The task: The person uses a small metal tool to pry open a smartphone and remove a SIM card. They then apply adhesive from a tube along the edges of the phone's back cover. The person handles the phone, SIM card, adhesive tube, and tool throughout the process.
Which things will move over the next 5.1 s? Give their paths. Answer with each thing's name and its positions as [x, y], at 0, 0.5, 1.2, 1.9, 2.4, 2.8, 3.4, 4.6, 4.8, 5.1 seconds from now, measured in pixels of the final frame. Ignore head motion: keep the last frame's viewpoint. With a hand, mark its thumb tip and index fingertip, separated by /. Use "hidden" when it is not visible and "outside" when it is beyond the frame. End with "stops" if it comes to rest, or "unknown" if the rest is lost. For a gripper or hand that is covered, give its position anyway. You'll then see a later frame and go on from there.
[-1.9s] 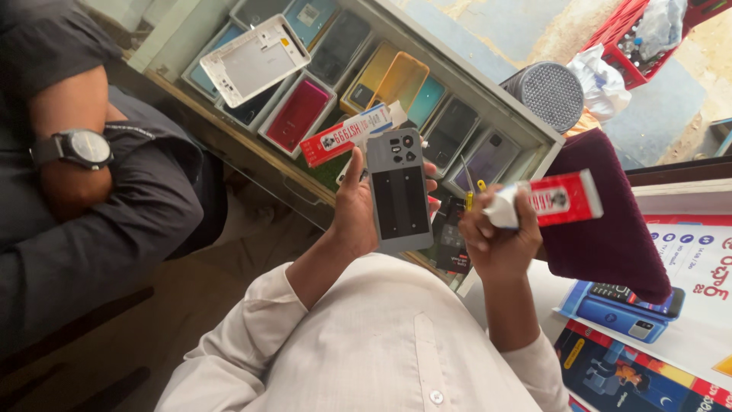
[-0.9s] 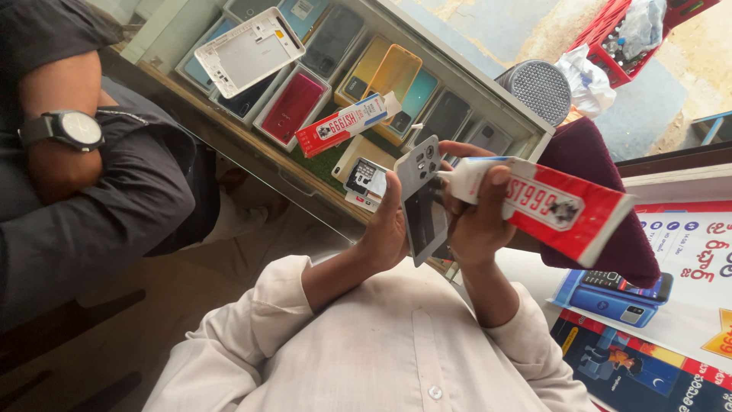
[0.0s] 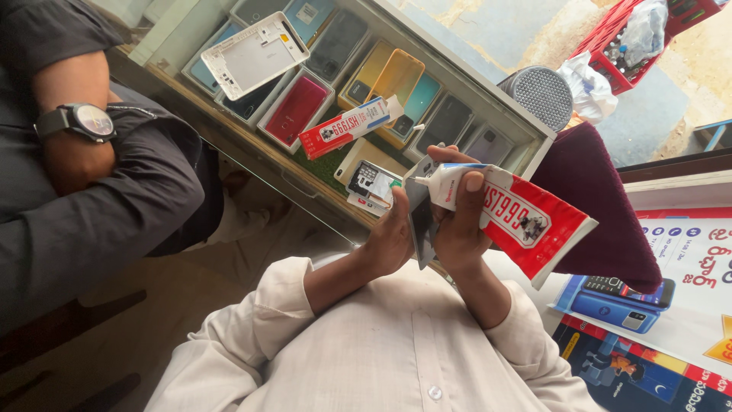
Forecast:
red and white adhesive tube: [506, 211] [503, 214] [500, 218] [492, 222] [514, 212] [511, 208] [505, 210] [517, 202] stops
left hand: [396, 188]/[449, 192] [396, 188]/[451, 189] [396, 189]/[450, 190] [394, 190]/[444, 184] [392, 191]/[445, 166] [396, 189]/[448, 179] stops
right hand: [478, 176]/[447, 160] [482, 175]/[450, 159] [481, 180]/[450, 160] [465, 185]/[445, 163] [486, 179]/[470, 165] [486, 175]/[469, 164] [480, 179]/[472, 164] [494, 170]/[472, 162] stops

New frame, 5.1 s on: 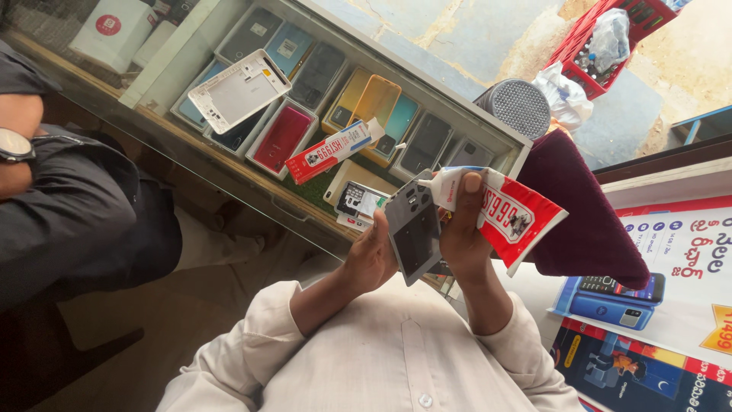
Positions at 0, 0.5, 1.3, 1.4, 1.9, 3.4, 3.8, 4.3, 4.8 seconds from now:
grey phone back cover: [414, 227] [415, 226] [414, 228] [414, 228] [411, 228] [383, 242] [362, 258] [335, 248] [334, 230]
red and white adhesive tube: [498, 211] [502, 207] [507, 205] [508, 206] [501, 204] [483, 174] [446, 177] [425, 181] [408, 178]
left hand: [375, 211]/[427, 191] [375, 210]/[428, 187] [375, 212]/[429, 193] [375, 212]/[429, 192] [370, 210]/[426, 187] [340, 236]/[385, 179] [313, 262]/[355, 197] [280, 244]/[337, 187] [282, 223]/[339, 182]
right hand: [473, 180]/[452, 176] [479, 177]/[458, 175] [479, 183]/[473, 179] [476, 183]/[475, 175] [477, 180]/[468, 180] [446, 162]/[423, 190] [417, 169]/[400, 187] [397, 167]/[385, 171] [384, 159]/[373, 166]

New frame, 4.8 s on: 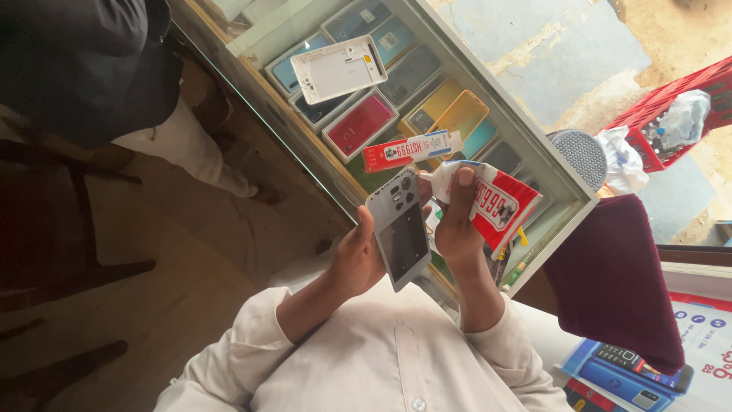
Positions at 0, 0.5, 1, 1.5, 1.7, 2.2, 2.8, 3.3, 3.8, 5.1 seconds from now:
grey phone back cover: [399, 228] [410, 227] [422, 230] [436, 229] [437, 224] [435, 220] [429, 216] [429, 217] [423, 214] [409, 212]
red and white adhesive tube: [484, 199] [490, 201] [494, 200] [499, 202] [497, 203] [496, 202] [495, 202] [498, 205] [495, 206] [489, 210]
left hand: [357, 207]/[413, 183] [366, 205]/[423, 179] [379, 208]/[436, 175] [395, 204]/[450, 167] [397, 199]/[450, 164] [393, 194]/[448, 157] [385, 192]/[440, 154] [384, 190]/[439, 152] [373, 191]/[427, 147] [356, 195]/[409, 143]
right hand: [467, 175]/[450, 177] [475, 173]/[447, 176] [481, 176]/[458, 179] [488, 180]/[473, 182] [489, 179]/[474, 183] [485, 180]/[480, 180] [481, 182]/[476, 182] [485, 181]/[474, 188] [481, 182]/[468, 193] [477, 186]/[461, 199]

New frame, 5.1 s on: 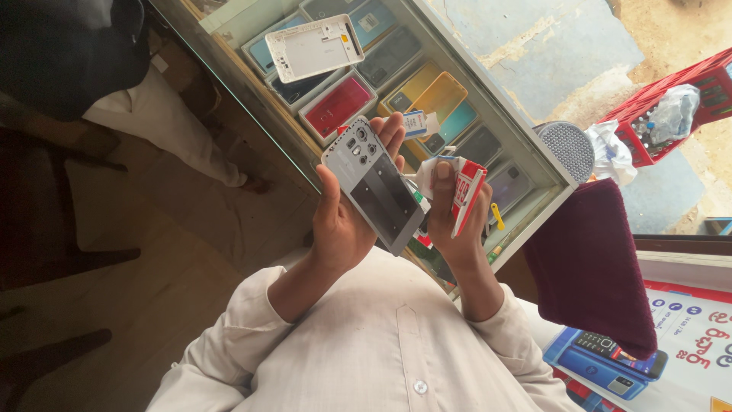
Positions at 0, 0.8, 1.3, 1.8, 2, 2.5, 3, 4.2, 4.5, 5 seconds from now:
grey phone back cover: [373, 185] [368, 181] [365, 180] [362, 178] [362, 176] [359, 174] [352, 172] [343, 169] stops
red and white adhesive tube: [457, 188] [457, 190] [458, 192] [461, 193] [461, 194] [459, 197] [459, 199] [460, 203] [460, 204] [456, 208]
left hand: [315, 165]/[375, 117] [306, 162]/[366, 113] [302, 160]/[363, 112] [299, 159]/[360, 110] [299, 157]/[359, 109] [296, 155]/[355, 108] [287, 154]/[347, 106] [277, 153]/[336, 107] stops
right hand: [444, 162]/[431, 177] [443, 166]/[431, 183] [442, 170]/[432, 187] [447, 173]/[435, 190] [447, 174]/[436, 190] [446, 175]/[434, 190] [445, 178]/[434, 191] [446, 183]/[435, 195] [447, 183]/[437, 197] [444, 187]/[435, 201]

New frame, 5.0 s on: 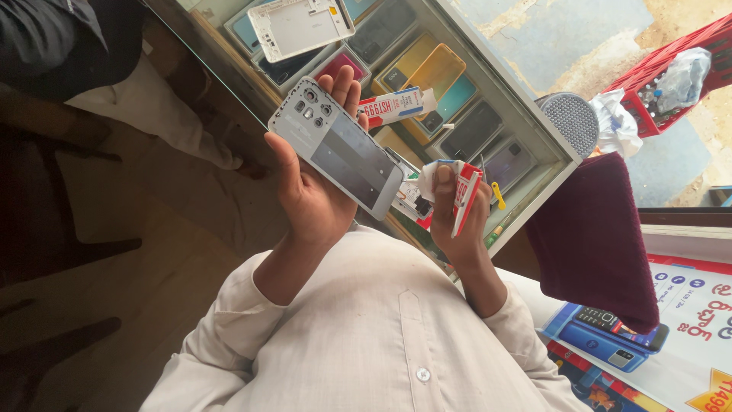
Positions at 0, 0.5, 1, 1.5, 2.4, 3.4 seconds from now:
grey phone back cover: [335, 148] [337, 146] [338, 142] [339, 141] [338, 139] [365, 163]
red and white adhesive tube: [455, 189] [453, 193] [450, 196] [448, 202] [445, 209] [511, 199]
left hand: [265, 137]/[326, 86] [267, 134]/[328, 84] [269, 131]/[329, 83] [272, 131]/[332, 83] [271, 129]/[330, 80] [315, 147]/[376, 96]
right hand: [443, 168]/[433, 183] [438, 172]/[430, 189] [433, 176]/[426, 190] [430, 182]/[424, 194] [426, 187]/[421, 200] [469, 188]/[441, 194]

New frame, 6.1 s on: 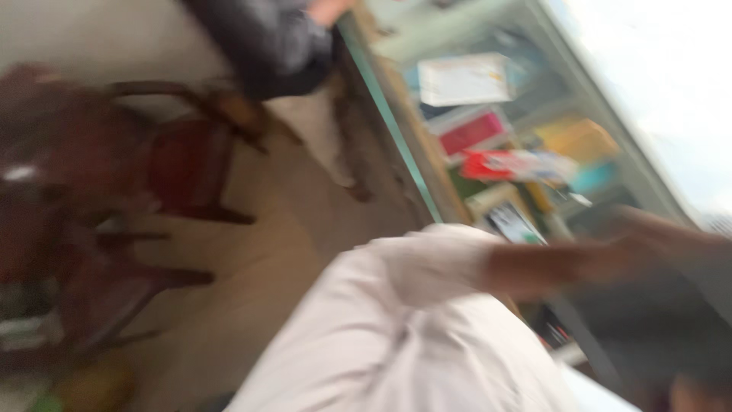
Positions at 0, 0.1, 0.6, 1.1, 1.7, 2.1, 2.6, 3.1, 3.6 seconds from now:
grey phone back cover: [652, 320] [642, 256] [538, 239] [539, 221] [545, 206] [552, 204] [560, 203] [556, 204] [556, 209]
red and white adhesive tube: hidden hidden [703, 317] [643, 270] [638, 269] [635, 271] [634, 279] [625, 279] [621, 288]
left hand: [689, 242]/outside [605, 193]/[709, 219] [507, 204]/[582, 190] [509, 203]/[570, 170] [517, 193]/[583, 159] [523, 194]/[592, 158] [532, 194]/[599, 159] [527, 193]/[594, 159] [526, 197]/[590, 165]
right hand: outside outside [648, 269]/[610, 263] [606, 223]/[575, 218] [603, 222]/[577, 221] [599, 221]/[578, 221] [600, 231]/[584, 221] [587, 234]/[575, 230] [579, 244]/[569, 247]

